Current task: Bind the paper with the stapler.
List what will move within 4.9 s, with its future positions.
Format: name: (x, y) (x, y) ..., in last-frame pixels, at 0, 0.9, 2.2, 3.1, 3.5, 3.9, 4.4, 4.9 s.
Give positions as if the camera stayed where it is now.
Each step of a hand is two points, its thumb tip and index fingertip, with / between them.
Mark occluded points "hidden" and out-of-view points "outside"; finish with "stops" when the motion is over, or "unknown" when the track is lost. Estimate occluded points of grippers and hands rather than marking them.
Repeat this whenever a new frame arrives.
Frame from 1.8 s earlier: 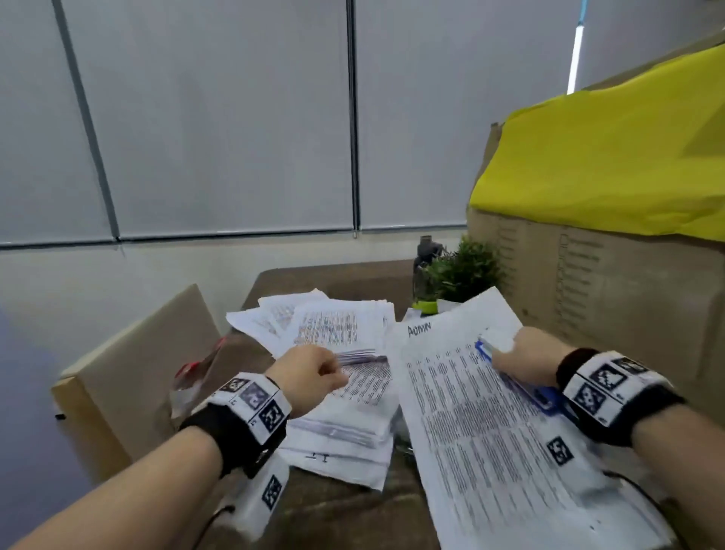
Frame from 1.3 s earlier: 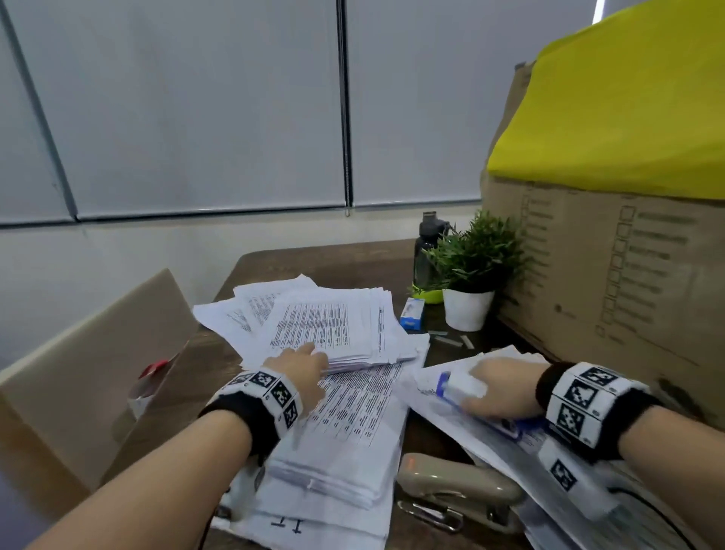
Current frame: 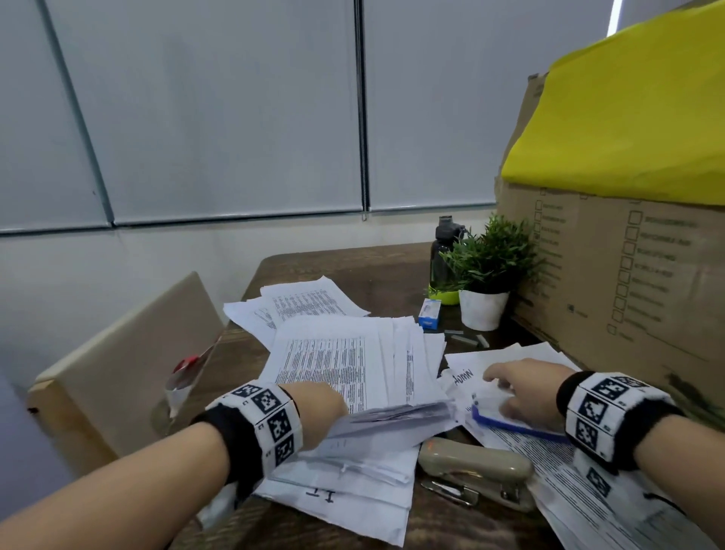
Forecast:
beige hole puncher: (476, 473) (390, 322) (384, 352) (383, 353) (385, 349) (469, 352) (497, 389) (503, 463)
printed sheets marked Admin: (297, 306) (297, 306) (275, 306) (249, 285) (222, 194) (322, 330) (329, 396) (349, 521)
left hand: (315, 419)/(321, 427) (261, 331)/(250, 338) (274, 334)/(250, 326) (203, 304)/(213, 287) (165, 214)/(162, 178) (241, 345)/(250, 326) (231, 387)/(251, 356) outside/(312, 497)
right hand: (496, 402)/(482, 373) (389, 321)/(384, 313) (386, 345)/(378, 337) (386, 349)/(378, 345) (395, 347)/(389, 346) (474, 362)/(483, 359) (503, 399)/(506, 389) (505, 472)/(503, 457)

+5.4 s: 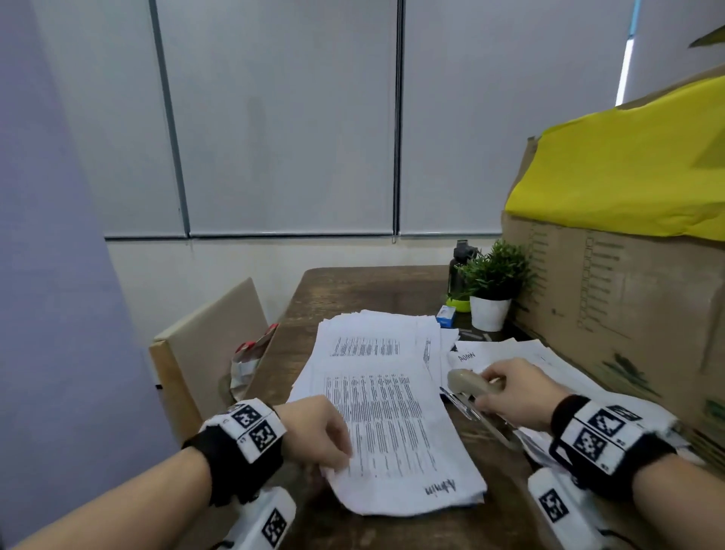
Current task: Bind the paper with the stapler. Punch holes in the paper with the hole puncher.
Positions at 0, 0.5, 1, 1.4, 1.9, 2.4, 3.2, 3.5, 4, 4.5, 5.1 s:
beige hole puncher: (476, 397) (383, 485) (309, 515) (277, 481) (289, 451) (325, 474) (363, 464) (355, 449) (330, 419) (201, 427) (65, 509)
printed sheets marked Admin: (385, 429) (388, 530) outside outside outside outside outside outside (333, 534) (312, 547) (312, 547)
left hand: (344, 460)/(348, 457) outside/(313, 537) outside/(306, 498) outside/(314, 469) outside/(272, 526) outside/(325, 472) outside/(359, 460) outside/(361, 467) (329, 486)/(318, 429) (239, 440)/(248, 444) (135, 473)/(135, 478)
right hand: (474, 404)/(477, 390) (421, 450)/(409, 435) (344, 465)/(353, 463) (331, 452)/(346, 463) (333, 418)/(341, 426) (355, 458)/(369, 464) (387, 459)/(382, 449) (375, 448)/(384, 454) (359, 419)/(348, 415) (242, 426)/(237, 431) (235, 466)/(221, 469)

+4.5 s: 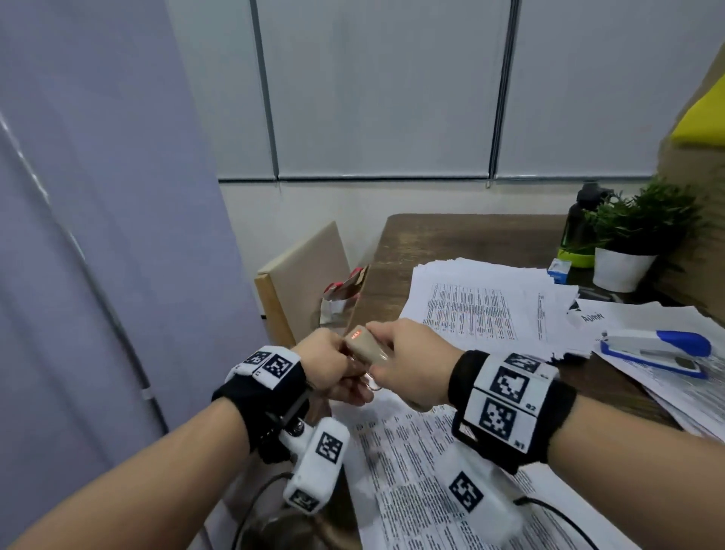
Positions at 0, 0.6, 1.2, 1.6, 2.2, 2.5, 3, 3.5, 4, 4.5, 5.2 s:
blue and white stapler: (655, 353) (655, 353) (655, 353) (699, 339) (717, 239) outside (701, 259) (690, 277) (690, 268) outside (651, 55)
beige hole puncher: (372, 353) (358, 408) (648, 367) (664, 379) stops
printed sheets marked Admin: (436, 482) (436, 482) (454, 476) (516, 402) (503, 388) (502, 366) (500, 303) (523, 299) (520, 296) (522, 316) (546, 347)
left hand: (356, 371)/(366, 376) (260, 385)/(259, 389) (399, 411)/(391, 391) (445, 332)/(447, 321) (455, 334)/(455, 322) (457, 314)/(447, 296) (432, 255)/(418, 254) (436, 223)/(431, 215) (448, 208)/(445, 207) (435, 216)/(445, 208) (483, 237)/(479, 247)
right hand: (367, 358)/(364, 362) (361, 395)/(347, 395) (628, 350)/(644, 367) (663, 324)/(665, 314) (657, 268)/(655, 272) (656, 265)/(618, 220) (594, 310)/(562, 281) (598, 317)/(574, 282) (604, 314)/(580, 269) (712, 140)/outside (587, 40)/(588, 91)

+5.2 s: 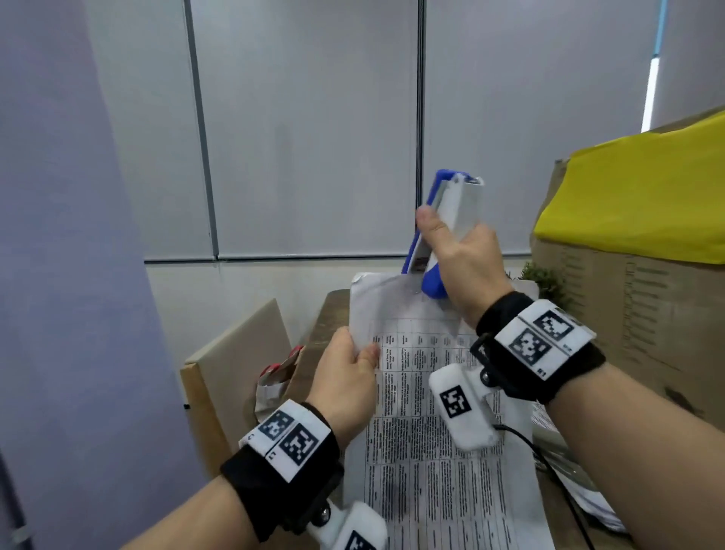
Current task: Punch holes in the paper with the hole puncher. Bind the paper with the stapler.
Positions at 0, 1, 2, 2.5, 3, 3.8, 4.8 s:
blue and white stapler: (442, 229) (591, 348) (572, 431) stops
beige hole puncher: (538, 448) (538, 448) (540, 441) (431, 497) (337, 515) (387, 500) (387, 482)
printed sheets marked Admin: (436, 431) (610, 418) (587, 432) stops
sheets printed with a table: hidden (401, 381) (409, 468) outside outside outside outside
left hand: (375, 336)/(376, 343) (418, 440)/(418, 415) (447, 505)/(433, 504) outside outside/(306, 514) outside/(325, 500) outside/(372, 505)
right hand: (420, 203)/(428, 233) (595, 360)/(611, 360) (542, 441)/(539, 435) (440, 486)/(418, 455) (352, 503)/(355, 506) (386, 484)/(383, 484) (393, 476)/(396, 484)

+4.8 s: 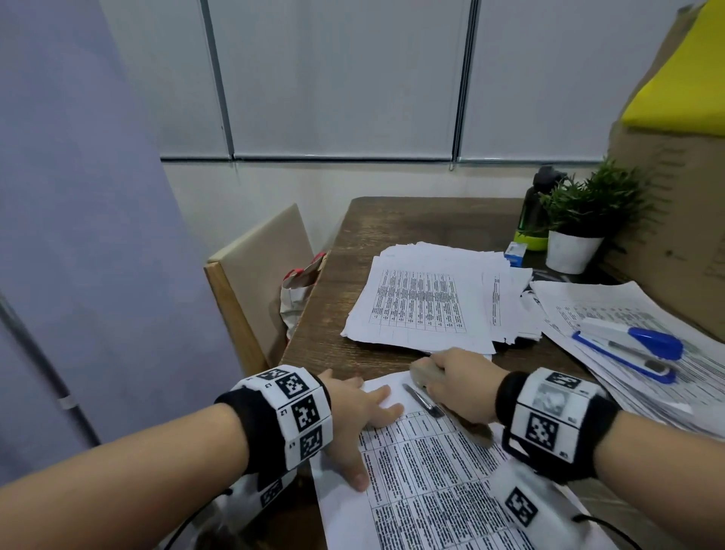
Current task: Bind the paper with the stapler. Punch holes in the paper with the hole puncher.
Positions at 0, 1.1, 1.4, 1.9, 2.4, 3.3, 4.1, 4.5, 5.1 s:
blue and white stapler: (628, 349) (628, 349) (628, 349) (628, 349) (628, 349) (628, 349) (669, 251) (525, 326) (481, 325)
beige hole puncher: (431, 386) (494, 394) (464, 374) (450, 375) (258, 381) (548, 407) (684, 373) stops
sheets printed with a table: (436, 476) (444, 479) (441, 481) (420, 495) (420, 495) (428, 489) (460, 372) (422, 325) (384, 290)
left hand: (365, 480)/(406, 404) (416, 507)/(456, 412) (416, 511)/(454, 415) (425, 388)/(405, 368) (246, 377)/(250, 382) (344, 423)/(339, 402) (387, 282)/(382, 276) (345, 202)/(343, 205) (328, 123)/(309, 143)
right hand: (430, 378)/(431, 386) (482, 385)/(474, 386) (456, 370)/(456, 371) (436, 360)/(423, 359) (261, 384)/(260, 369) (515, 375)/(534, 395) (625, 256)/(633, 258) (522, 346)/(476, 313) (472, 351)/(431, 317)

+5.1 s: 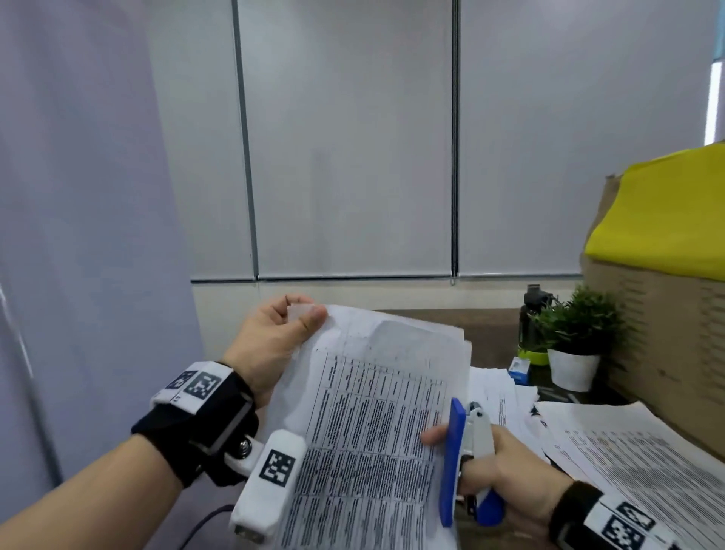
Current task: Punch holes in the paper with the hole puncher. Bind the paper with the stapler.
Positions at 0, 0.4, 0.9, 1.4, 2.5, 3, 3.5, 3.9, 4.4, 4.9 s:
blue and white stapler: (469, 462) (515, 366) (518, 411) (560, 241) (509, 286) (635, 414) (643, 456) (641, 471) stops
beige hole puncher: (583, 521) (583, 521) (583, 521) (583, 521) (583, 521) (583, 521) (583, 521) (600, 445) (589, 512) outside
sheets printed with a table: (368, 442) (427, 366) (441, 413) (428, 422) (428, 458) (572, 432) (668, 488) (673, 477) stops
sheets printed with a table: (421, 422) (421, 422) (421, 422) (421, 422) (421, 422) (421, 422) (429, 413) (427, 428) outside outside
left hand: (332, 308)/(320, 309) (369, 327)/(359, 313) (393, 349)/(382, 336) (379, 348)/(380, 339) (379, 391)/(375, 393) (470, 386)/(447, 383) (439, 482)/(439, 458) (416, 407)/(405, 416) outside outside
right hand: (463, 489)/(423, 453) (492, 392)/(465, 346) (496, 430)/(473, 388) (511, 249)/(527, 236) (491, 256)/(492, 273) (586, 399)/(610, 419) (618, 460)/(633, 456) (552, 519)/(564, 503) (546, 478)/(523, 429) outside/(458, 509)

